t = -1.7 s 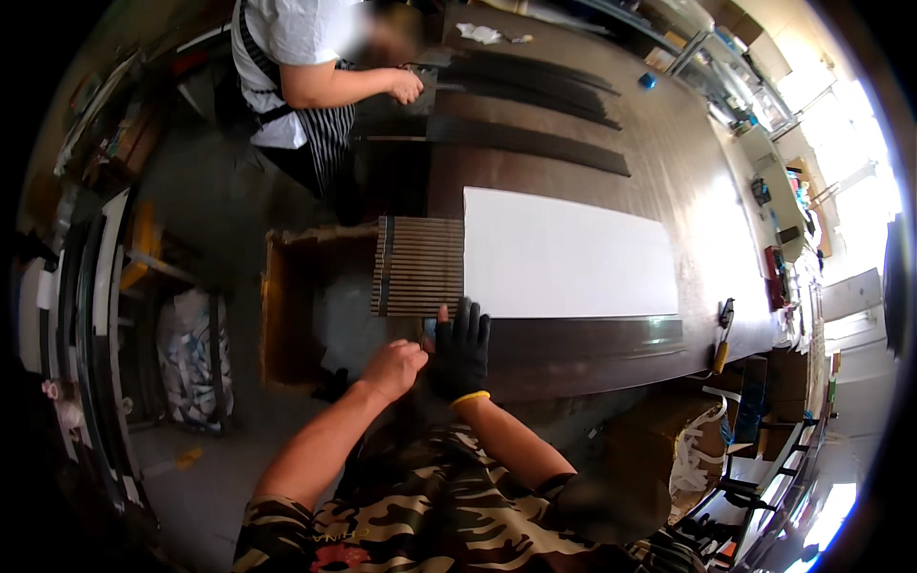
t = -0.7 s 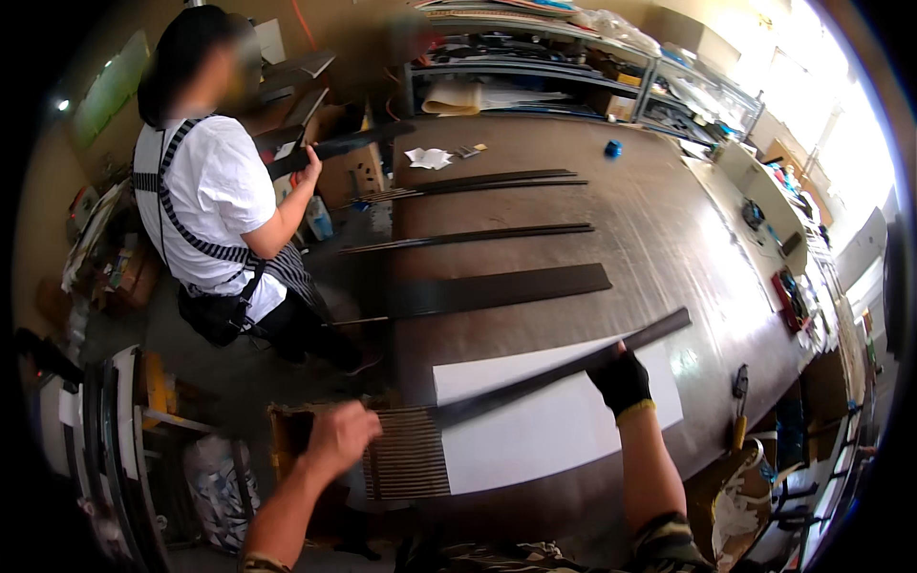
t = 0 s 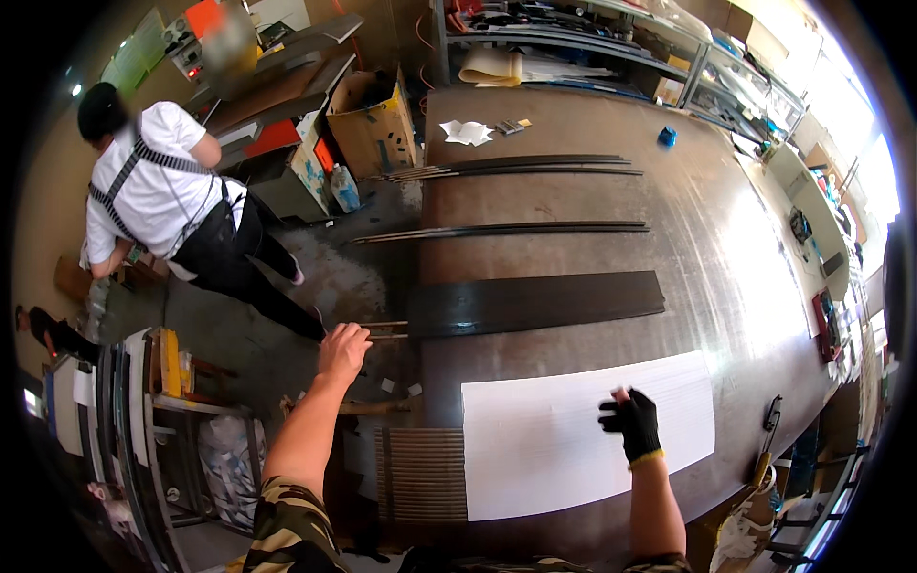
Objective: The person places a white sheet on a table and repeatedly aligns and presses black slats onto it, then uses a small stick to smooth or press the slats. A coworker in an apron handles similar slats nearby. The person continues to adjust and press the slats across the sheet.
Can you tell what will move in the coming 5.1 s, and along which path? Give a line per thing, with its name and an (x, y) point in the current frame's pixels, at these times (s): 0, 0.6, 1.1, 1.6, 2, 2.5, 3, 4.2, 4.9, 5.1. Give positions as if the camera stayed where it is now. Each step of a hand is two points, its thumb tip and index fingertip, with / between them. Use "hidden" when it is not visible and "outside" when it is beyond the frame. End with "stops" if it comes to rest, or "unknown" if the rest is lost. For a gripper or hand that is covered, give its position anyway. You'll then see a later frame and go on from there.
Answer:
black slat with thin rod: (537, 311) (544, 290) stops
black slat with thin rod: hidden (566, 477) (577, 509) (579, 530) (584, 525) (584, 521) (604, 510) (565, 478) (602, 513) (603, 511)
white backing paper strip: hidden (594, 474) (597, 507) (597, 529) (600, 520) (602, 517) (626, 500) hidden hidden hidden
yellow-handled heating iron: (765, 444) (765, 444) (765, 444) (765, 444) (765, 444) (765, 444) (765, 444) (764, 436) outside outside
left hand: (369, 341)/(364, 332) (396, 493)/(402, 501) (395, 533)/(402, 539) (442, 554)/(435, 545) (463, 542)/(459, 544) (458, 539)/(455, 541) (450, 545)/(445, 545) (412, 544)/(409, 541) (426, 540)/(425, 536) (424, 540)/(423, 536)
right hand: (621, 385)/(612, 398) (591, 475)/(583, 490) (613, 493)/(587, 500) (502, 544)/(511, 533) (501, 533)/(507, 530) (497, 531)/(499, 529) (567, 495)/(566, 499) (746, 452)/(758, 451) outside/(559, 571) outside/(531, 572)

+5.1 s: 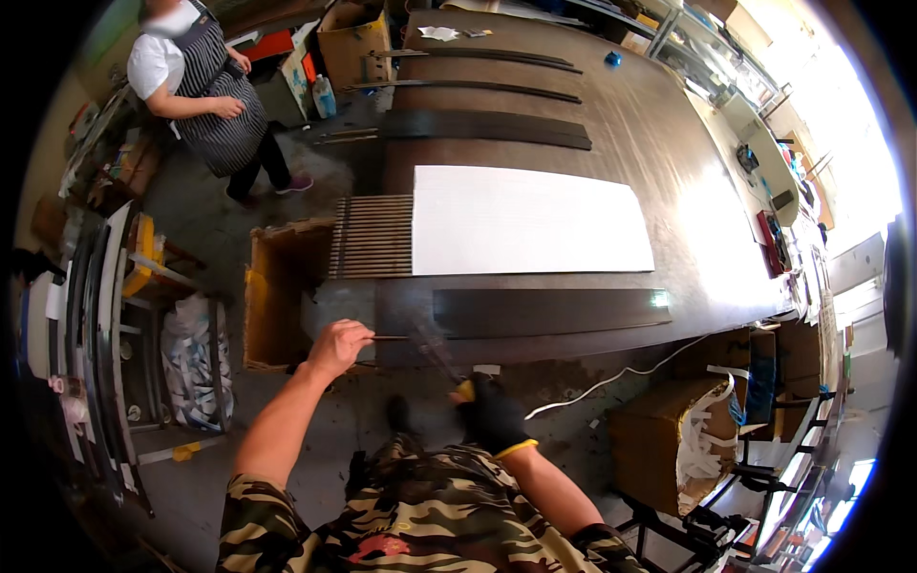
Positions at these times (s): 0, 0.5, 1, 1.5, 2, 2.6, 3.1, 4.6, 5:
black slat with thin rod: (549, 311) (551, 315) (552, 316) (541, 321) (545, 316) (533, 320) (550, 328) (486, 130) (486, 130)
yellow-handled heating iron: (449, 370) (690, 342) (523, 360) (706, 297) stops
left hand: (369, 341)/(369, 336) (359, 347)/(359, 341) (361, 348)/(360, 342) (344, 352)/(343, 344) (359, 354)/(360, 346) (366, 344)/(366, 347) (413, 349)/(407, 336) (308, 231)/(300, 238) (340, 284)/(344, 302)
right hand: (464, 397)/(481, 386) (676, 358)/(678, 369) (532, 397)/(545, 387) (687, 307)/(706, 297) (585, 303)/(608, 277) (376, 319)/(390, 284) (592, 343)/(605, 349) (592, 277)/(589, 290) (560, 275)/(555, 293)

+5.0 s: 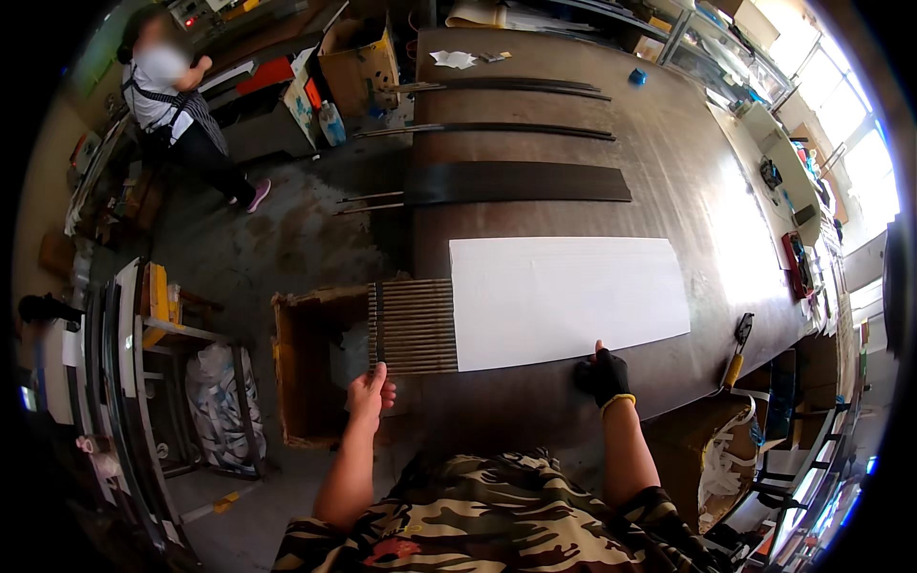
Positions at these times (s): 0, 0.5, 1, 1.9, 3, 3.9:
black slat with thin rod: (566, 348) (575, 371) (577, 389) (582, 385) (590, 381) (577, 373)
white backing paper strip: (576, 345) (587, 369) (589, 388) (594, 382) (615, 376) (599, 381)
left hand: (380, 363)/(385, 378) (388, 398)/(391, 414) (438, 428)/(432, 417) (449, 415)/(446, 418) (440, 417)/(435, 415) (425, 417)/(419, 414)
right hand: (601, 340)/(596, 359) (612, 366)/(598, 381) (503, 416)/(515, 401) (491, 405)/(499, 397) (570, 367)/(568, 371) (516, 442)/(526, 404)

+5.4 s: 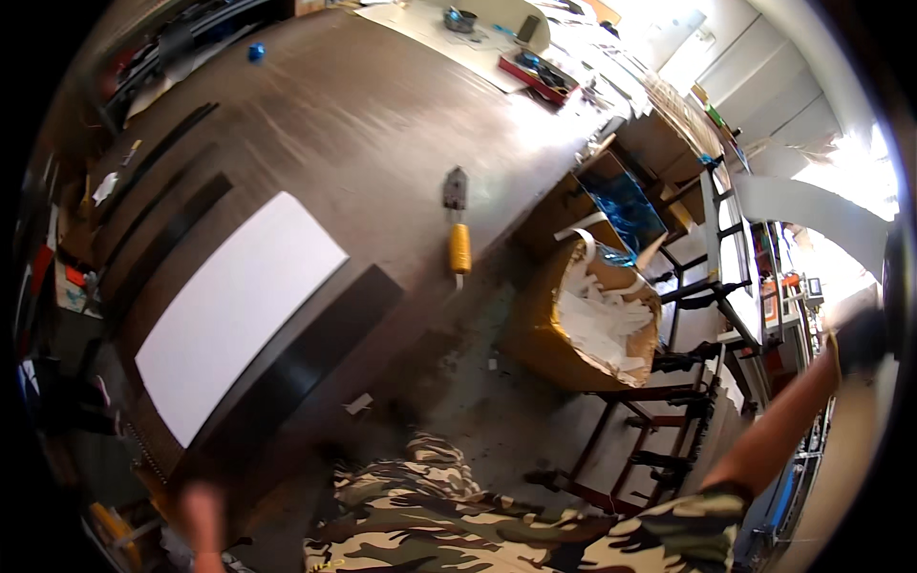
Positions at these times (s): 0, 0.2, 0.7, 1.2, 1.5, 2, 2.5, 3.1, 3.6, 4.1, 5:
black slat with thin rod: (294, 365) (291, 370) (294, 370) (277, 395) (272, 398) (277, 396) (275, 400) (285, 388) (298, 385) (265, 408) (291, 381)
white backing paper strip: (820, 215) (836, 309) hidden hidden hidden hidden hidden hidden hidden hidden hidden
yellow-handled heating iron: (457, 222) (457, 222) (448, 213) (352, 396) (242, 504) (475, 267) (257, 489) (455, 217) (472, 209) stops
left hand: (216, 503)/(210, 502) (208, 508)/(202, 505) (220, 506)/(210, 501) (220, 499)/(217, 496) (218, 501)/(216, 498) (218, 513)/(214, 509) (218, 508)/(214, 505) (218, 522)/(211, 514) (222, 509)/(220, 506) (219, 503)/(222, 504) (196, 473)/(193, 469)
right hand: (780, 277)/(791, 279) (747, 318)/(762, 318) (443, 236)/(471, 228) (382, 407)/(393, 401) (284, 505)/(285, 485) (478, 283)/(491, 299) (299, 498)/(296, 481) (443, 244)/(456, 216) (307, 345)/(309, 305) (211, 482)/(190, 459) (335, 335)/(347, 329)

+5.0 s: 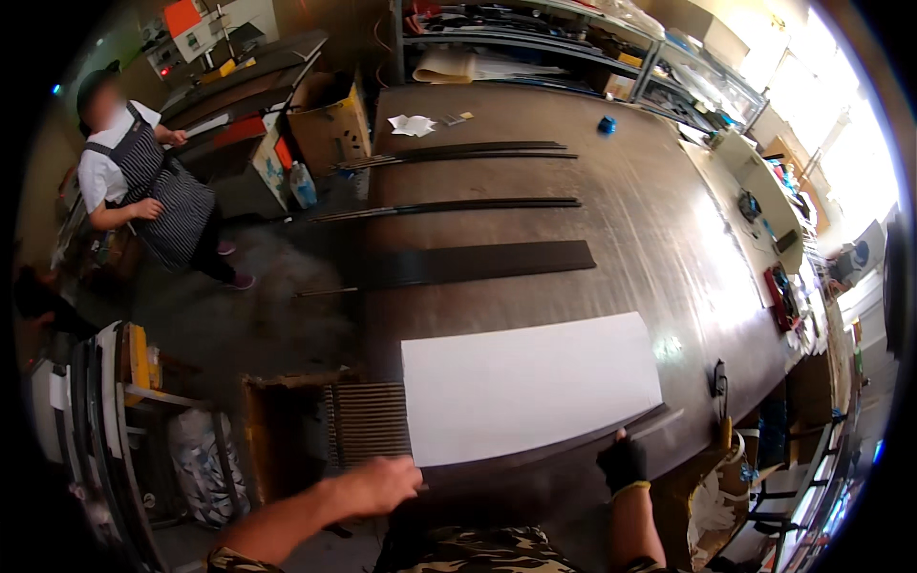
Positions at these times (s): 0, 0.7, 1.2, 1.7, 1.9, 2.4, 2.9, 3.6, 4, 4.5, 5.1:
black slat with thin rod: (545, 454) (479, 303) (486, 286) stops
black slat with thin rod: hidden hidden hidden (527, 430) (530, 429) (529, 427) (546, 468) stops
white backing paper strip: hidden hidden hidden (538, 427) (541, 426) (539, 424) (555, 466) stops
left hand: (414, 489)/(409, 482) (346, 336)/(349, 332) (336, 451)/(342, 461) (335, 448)/(342, 462) (336, 447)/(343, 461) (334, 448)/(341, 458) (358, 491)/(365, 502) (421, 495)/(419, 499) stops
right hand: (603, 442)/(611, 442) (562, 309)/(558, 318) (560, 435)/(558, 448) (561, 417)/(554, 437) (561, 421)/(551, 434) (567, 417)/(557, 432) (561, 479)/(572, 481) (456, 493)/(462, 488) (460, 487)/(462, 485) (450, 492)/(454, 489) (455, 482)/(464, 478)

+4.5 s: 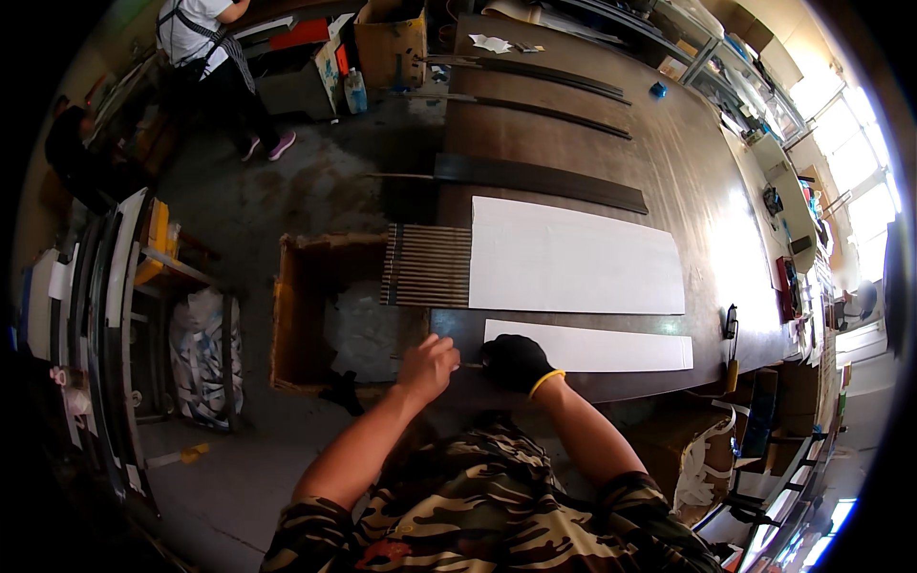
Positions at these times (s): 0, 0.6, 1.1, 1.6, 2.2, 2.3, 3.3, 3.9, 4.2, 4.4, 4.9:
black slat with thin rod: (580, 350) (583, 349) (579, 347) (534, 341) (567, 342) (573, 342) (584, 350) stops
white backing paper strip: (592, 350) (594, 348) (669, 358) (792, 504) hidden hidden hidden hidden hidden hidden hidden
yellow-handled heating iron: (732, 350) (732, 350) (732, 350) (732, 350) (725, 354) (715, 378) (703, 387) (495, 386) (674, 383) (715, 373) (724, 365)
left hand: (453, 361)/(452, 364) (456, 358)/(456, 363) (436, 361)/(432, 357) (384, 352)/(384, 351) (405, 357)/(406, 344) (397, 359)/(396, 349) (402, 357)/(405, 352) (411, 358)/(414, 353) (399, 363)/(403, 357) (395, 360)/(401, 353) (404, 365)/(408, 360)
right hand: (489, 361)/(491, 361) (495, 353)/(502, 352) (717, 399)/(719, 387) (734, 510)/(739, 510) (708, 373)/(715, 376) (696, 394)/(702, 397) (687, 398)/(686, 413) (501, 415)/(509, 401) (665, 406)/(664, 415) (705, 389)/(707, 396) (648, 341)/(670, 325)

